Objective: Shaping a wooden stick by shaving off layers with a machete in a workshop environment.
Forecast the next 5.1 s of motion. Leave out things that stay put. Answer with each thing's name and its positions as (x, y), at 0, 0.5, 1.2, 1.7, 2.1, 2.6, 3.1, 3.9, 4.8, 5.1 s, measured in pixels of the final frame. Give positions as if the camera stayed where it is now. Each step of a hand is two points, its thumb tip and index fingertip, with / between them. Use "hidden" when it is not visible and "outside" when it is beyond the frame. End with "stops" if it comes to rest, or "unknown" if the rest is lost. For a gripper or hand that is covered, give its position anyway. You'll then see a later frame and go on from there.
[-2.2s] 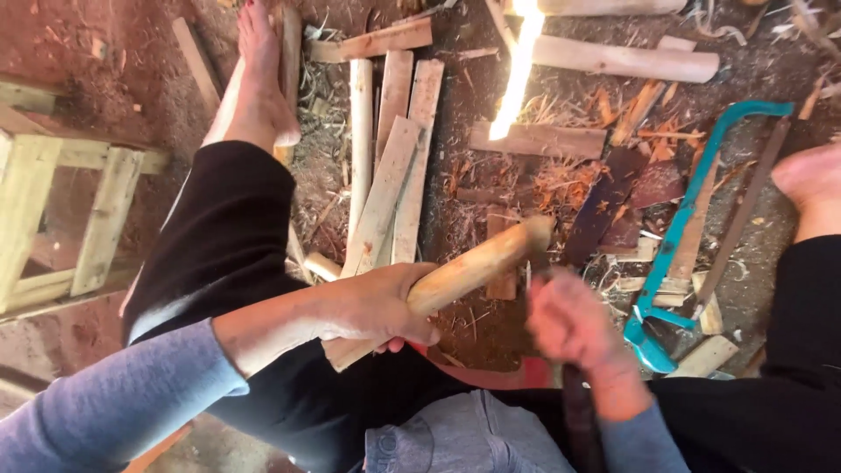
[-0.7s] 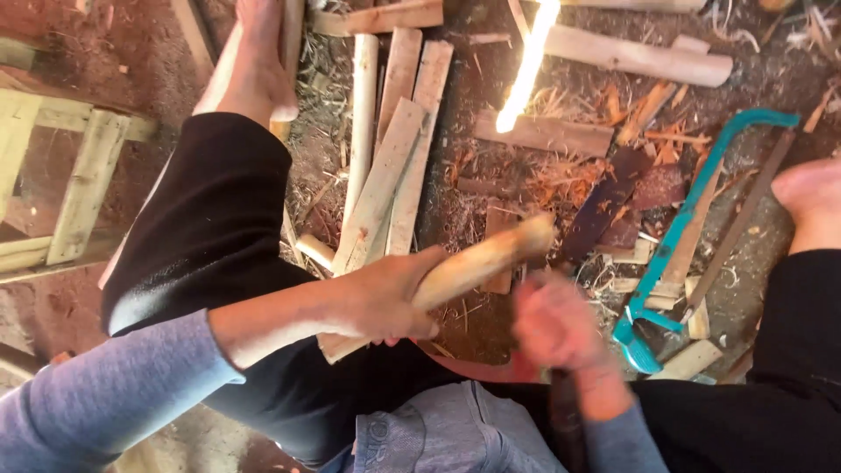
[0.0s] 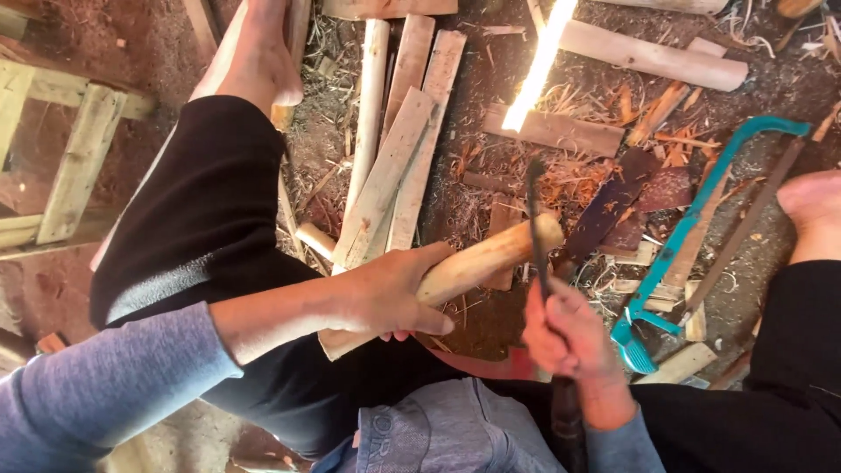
shaved wooden stick: (442, 282) (454, 270) (449, 284) (444, 279) (446, 285) (444, 291) (443, 289) (436, 286) (456, 297) (451, 279)
hooked machete with dark handle: (553, 322) (513, 329) (539, 323) (503, 331) (548, 334) (503, 327) (544, 322) (585, 317) (567, 332) (560, 330)
left hand: (444, 327)/(451, 286) (453, 316)/(474, 262) (440, 329)/(484, 279) (438, 323)/(470, 278) (441, 329)/(469, 287) (447, 337)/(475, 293) (433, 333)/(466, 275) (417, 322)/(455, 278) (444, 326)/(461, 294) (428, 326)/(461, 279)
right hand: (553, 304)/(544, 315) (511, 326)/(503, 334) (545, 322)/(522, 319) (505, 334)/(498, 344) (546, 307)/(528, 283) (511, 331)/(497, 337) (543, 304)/(535, 316) (598, 279)/(579, 300) (567, 309)/(552, 316) (558, 320)/(551, 332)

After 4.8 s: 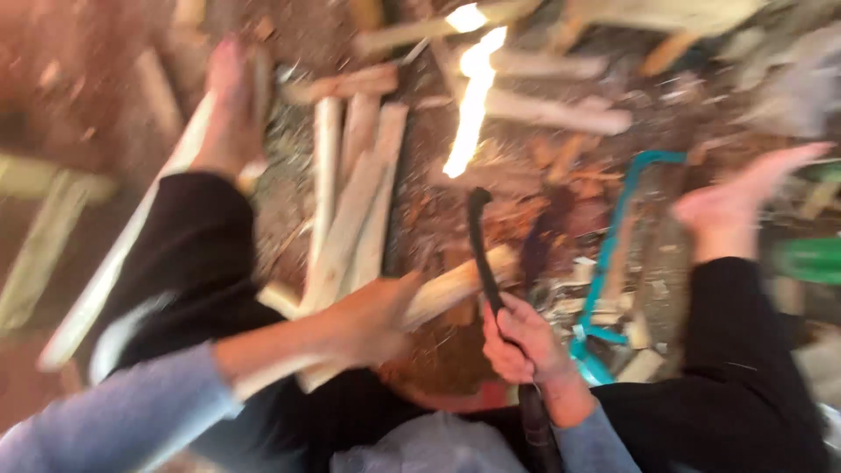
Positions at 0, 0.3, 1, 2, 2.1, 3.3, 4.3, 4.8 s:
shaved wooden stick: (410, 313) (405, 299) (410, 303) (404, 292) (409, 296) (395, 300) (417, 288) (427, 297)
hooked machete with dark handle: (509, 335) (500, 331) (454, 358) (536, 352) (493, 352) (532, 314) (520, 356) (779, 458)
left hand: (402, 339)/(415, 311) (388, 344)/(414, 299) (409, 344)/(436, 297) (391, 332)/(427, 265) (396, 334)/(428, 274) (386, 338)/(417, 288) (441, 304)/(422, 266) (443, 316)/(437, 273)
right hand: (505, 315)/(495, 323) (498, 322)/(493, 333) (449, 356)/(452, 367) (530, 305)/(524, 300) (488, 328)/(479, 320) (519, 276)/(524, 235) (498, 322)/(512, 300) (760, 435)/(768, 422)

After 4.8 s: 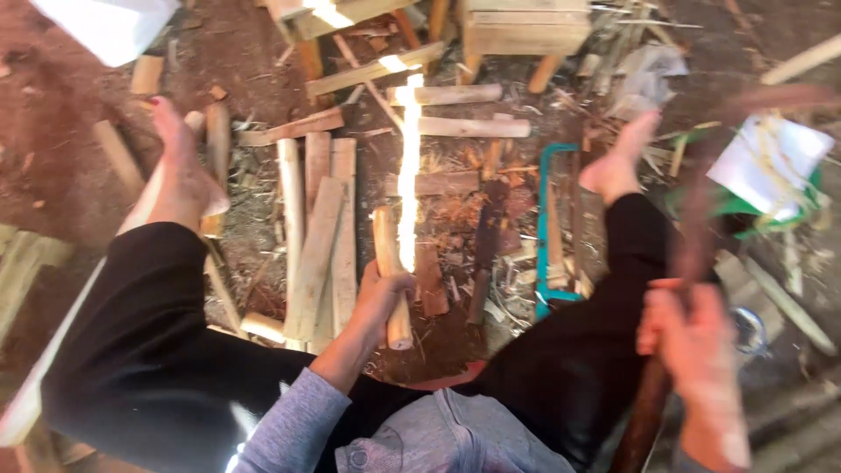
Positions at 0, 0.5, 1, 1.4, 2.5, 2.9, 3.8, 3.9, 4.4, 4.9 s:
shaved wooden stick: (392, 277) (392, 282) (409, 282) (403, 287) (401, 303) (405, 299) (404, 302) (403, 299) (405, 301) (408, 306)
hooked machete with dark handle: (677, 309) (598, 392) hidden hidden hidden hidden hidden hidden hidden hidden
reddish-brown sandpaper piece: (522, 210) (522, 210) (522, 210) (520, 214) (430, 258) (415, 296) (418, 267) (414, 244) (408, 280) (412, 292)
left hand: (407, 286)/(395, 259) (410, 288)/(394, 269) (426, 291)/(411, 260) (422, 294)/(403, 269) (411, 332)/(403, 316) (412, 328)/(405, 316) (413, 329)/(406, 318) (413, 324)/(407, 317) (414, 328)/(407, 321) (418, 333)/(410, 328)
right hand: (660, 296)/(663, 287) (597, 336)/(603, 329) (639, 247)/(641, 242) (520, 212)/(533, 226) (428, 275)/(422, 243) (429, 309)/(408, 283) (432, 282)/(409, 265) (430, 273)/(405, 255) (421, 293)/(398, 273) (431, 308)/(404, 286)

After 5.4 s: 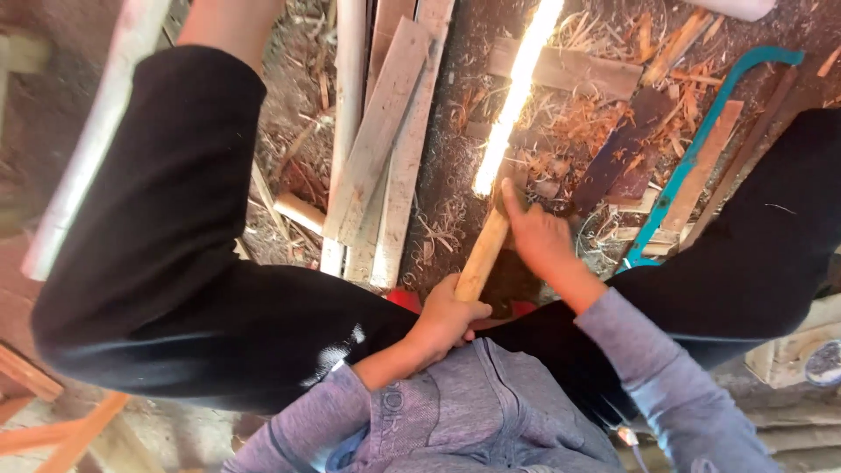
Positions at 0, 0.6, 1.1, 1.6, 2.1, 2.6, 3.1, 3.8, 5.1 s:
shaved wooden stick: (478, 265) (480, 267) (480, 270) (490, 274) (495, 271) (498, 267) (501, 258) (501, 252) (493, 261)
reddish-brown sandpaper piece: (511, 187) (542, 184) (534, 231) (509, 293) (534, 305) (561, 256) (537, 208) (519, 239) (520, 222)
left hand: (489, 310)/(475, 286) (490, 307)/(474, 288) (497, 295)/(468, 259) (500, 267)/(493, 257) (503, 273)/(490, 250) (517, 303)/(484, 255) (510, 307)/(492, 265) (505, 310)/(492, 278) (496, 317)/(488, 295)
right hand: (523, 220)/(506, 183) (537, 213)/(541, 206) (542, 216)/(517, 236) (480, 316)/(489, 314) (526, 310)/(525, 289) (556, 269)/(557, 239) (542, 226)/(528, 188) (529, 263)/(508, 225) (525, 216)/(518, 203)

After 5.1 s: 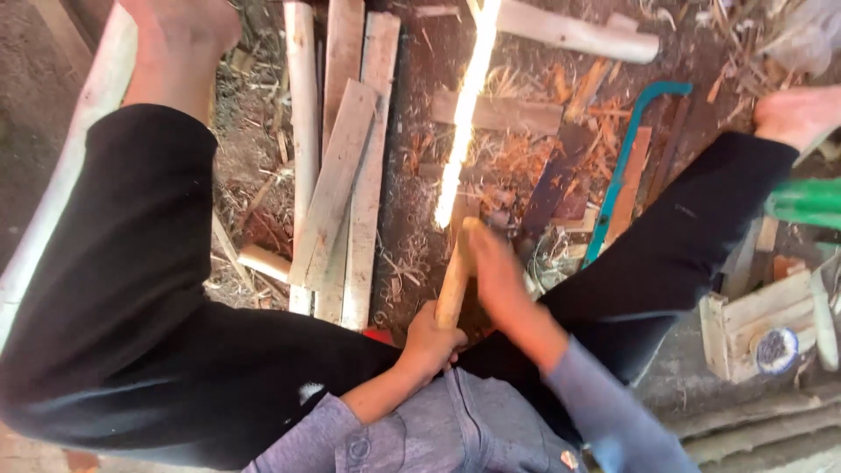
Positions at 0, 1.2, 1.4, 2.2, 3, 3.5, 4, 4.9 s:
reddish-brown sandpaper piece: (473, 246) (474, 226) (470, 257) (480, 213) (478, 221) (476, 242) (457, 264) (459, 219)
left hand: (462, 340)/(453, 319) (464, 325)/(454, 305) (461, 326)/(450, 308) (454, 322)/(444, 304) (461, 326)/(448, 304) (456, 324)/(442, 297) (458, 320)/(443, 302) (458, 316)/(438, 302)
right hand: (475, 239)/(470, 227) (485, 243)/(472, 212) (477, 277)/(466, 248) (485, 230)/(477, 202) (488, 233)/(481, 209) (488, 258)/(470, 226) (475, 280)/(453, 250) (463, 233)/(457, 212)

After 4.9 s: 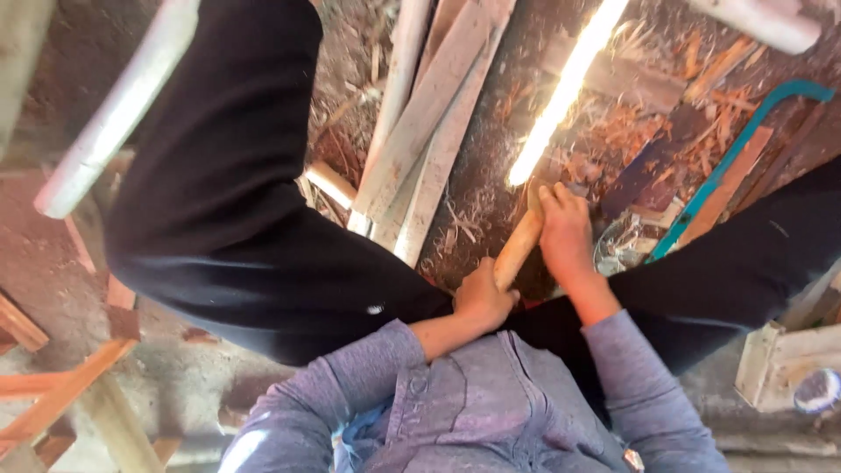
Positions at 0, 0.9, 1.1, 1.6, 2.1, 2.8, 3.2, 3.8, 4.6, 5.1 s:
shaved wooden stick: (515, 250) (523, 238) (523, 239) (525, 239) (532, 244) (537, 243) (529, 247) (524, 252) (534, 247) (531, 243)
reddish-brown sandpaper piece: (541, 197) (524, 249) (558, 186) (555, 178) (566, 191) (551, 238) (547, 238) (573, 196) (557, 225) (548, 238)
left hand: (515, 295)/(494, 275) (520, 286)/(508, 277) (519, 288)/(506, 277) (523, 286)/(509, 275) (531, 293)/(515, 284) (533, 293)/(517, 283) (533, 288)/(519, 282) (532, 290)/(517, 283) (530, 274)/(518, 272) (522, 268)/(513, 272)
right hand: (541, 212)/(541, 189) (533, 272)/(517, 234) (559, 209)/(553, 175) (551, 196)/(550, 174) (567, 212)/(562, 180) (557, 263)/(551, 223) (548, 277)/(549, 226) (577, 215)/(564, 182) (559, 248)/(553, 210) (553, 267)/(546, 221)

